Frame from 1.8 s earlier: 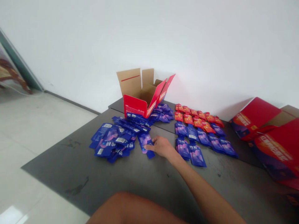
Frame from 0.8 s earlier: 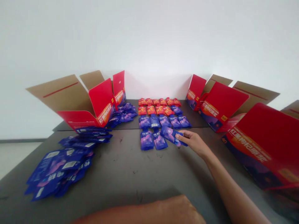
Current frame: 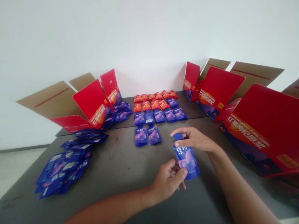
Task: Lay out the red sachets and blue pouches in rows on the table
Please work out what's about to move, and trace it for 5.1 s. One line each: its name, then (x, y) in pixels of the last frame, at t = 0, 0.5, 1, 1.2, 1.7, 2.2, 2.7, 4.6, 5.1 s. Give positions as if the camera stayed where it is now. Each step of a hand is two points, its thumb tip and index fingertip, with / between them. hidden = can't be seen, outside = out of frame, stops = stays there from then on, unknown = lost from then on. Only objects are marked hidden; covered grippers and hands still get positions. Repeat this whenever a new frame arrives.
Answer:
blue pouch: (186, 160) (163, 139) (157, 133) (155, 135) stops
blue pouch: hidden hidden hidden hidden hidden hidden hidden (66, 166) (46, 166)
left hand: (186, 169)/(185, 170) (165, 148)/(167, 150) (189, 179)/(178, 184) (190, 186)/(178, 188) (190, 190)/(179, 190) stops
right hand: (175, 144)/(169, 136) (174, 143)/(173, 146) (163, 135)/(164, 137) (161, 137)/(161, 140) (160, 138)/(160, 138) (160, 138)/(160, 134) (160, 138)/(160, 135) (71, 168)/(62, 169) (55, 165)/(45, 167)

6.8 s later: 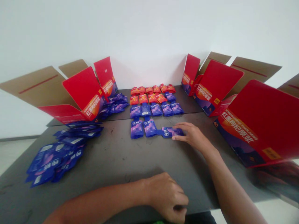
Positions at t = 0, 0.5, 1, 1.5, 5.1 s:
blue pouch: (171, 132) (170, 130) (166, 130) (164, 127) (160, 127)
right hand: (174, 138)/(174, 129) (167, 136)/(170, 127) (168, 133)/(168, 126) (169, 135)/(165, 131) (11, 135)/(15, 137)

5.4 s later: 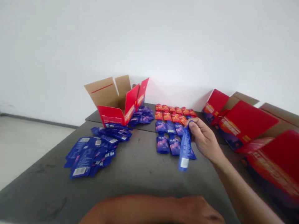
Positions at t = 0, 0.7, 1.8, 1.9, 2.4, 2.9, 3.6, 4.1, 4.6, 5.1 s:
blue pouch: (185, 149) (200, 167) (190, 149) (188, 149) (187, 149) (187, 149) (189, 149) (191, 149) (198, 145) (193, 149)
right hand: (189, 122)/(185, 127) (210, 167)/(199, 157) (192, 145)/(188, 145) (191, 146)/(188, 143) (191, 147)/(190, 143) (191, 147)/(190, 146) (188, 150)/(189, 146) (187, 154)/(189, 147) (204, 147)/(200, 141) (197, 149)/(197, 144)

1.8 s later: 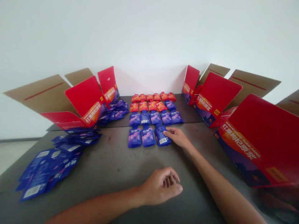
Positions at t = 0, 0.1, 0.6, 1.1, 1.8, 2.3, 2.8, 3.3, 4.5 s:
blue pouch: (163, 136) (162, 135) (161, 136) (161, 136) (160, 136) (162, 136) (169, 130) (166, 135) (161, 136)
left hand: (184, 190)/(178, 184) (184, 193)/(179, 187) (185, 201)/(179, 195) (186, 203)/(179, 197) (185, 204)/(179, 199) (185, 205)/(179, 200) stops
right hand: (163, 132)/(162, 132) (163, 133)/(163, 129) (164, 134)/(164, 129) (164, 133)/(164, 133) (158, 138)/(162, 133) (158, 142)/(161, 134) (174, 131)/(171, 126) (168, 135)/(170, 129) (166, 133)/(167, 133)

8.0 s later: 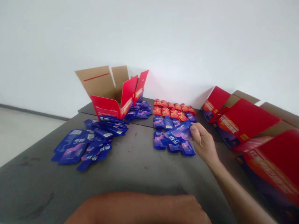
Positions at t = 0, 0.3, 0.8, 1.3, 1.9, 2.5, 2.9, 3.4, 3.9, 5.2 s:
blue pouch: (180, 133) (209, 142) (220, 151) (226, 152) (221, 156) (224, 151) (224, 151) (224, 151) (224, 151) (212, 149)
right hand: (191, 126)/(187, 131) (213, 140)/(211, 143) (216, 150)/(218, 146) (219, 153)/(223, 150) (210, 151)/(215, 154) (194, 156)/(191, 147) (198, 151)/(191, 147) (191, 154)/(186, 150) (193, 154)/(186, 150) (197, 147)/(194, 144)

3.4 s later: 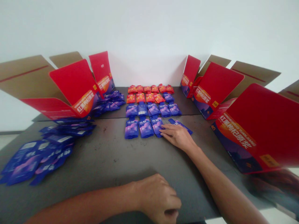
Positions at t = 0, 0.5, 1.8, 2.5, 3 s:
blue pouch: (180, 126) (180, 126) (173, 125) (174, 127) (170, 127)
right hand: (163, 134)/(159, 132) (165, 134)/(159, 132) (168, 126)/(167, 123) (174, 129)/(175, 127) (169, 129)/(170, 128)

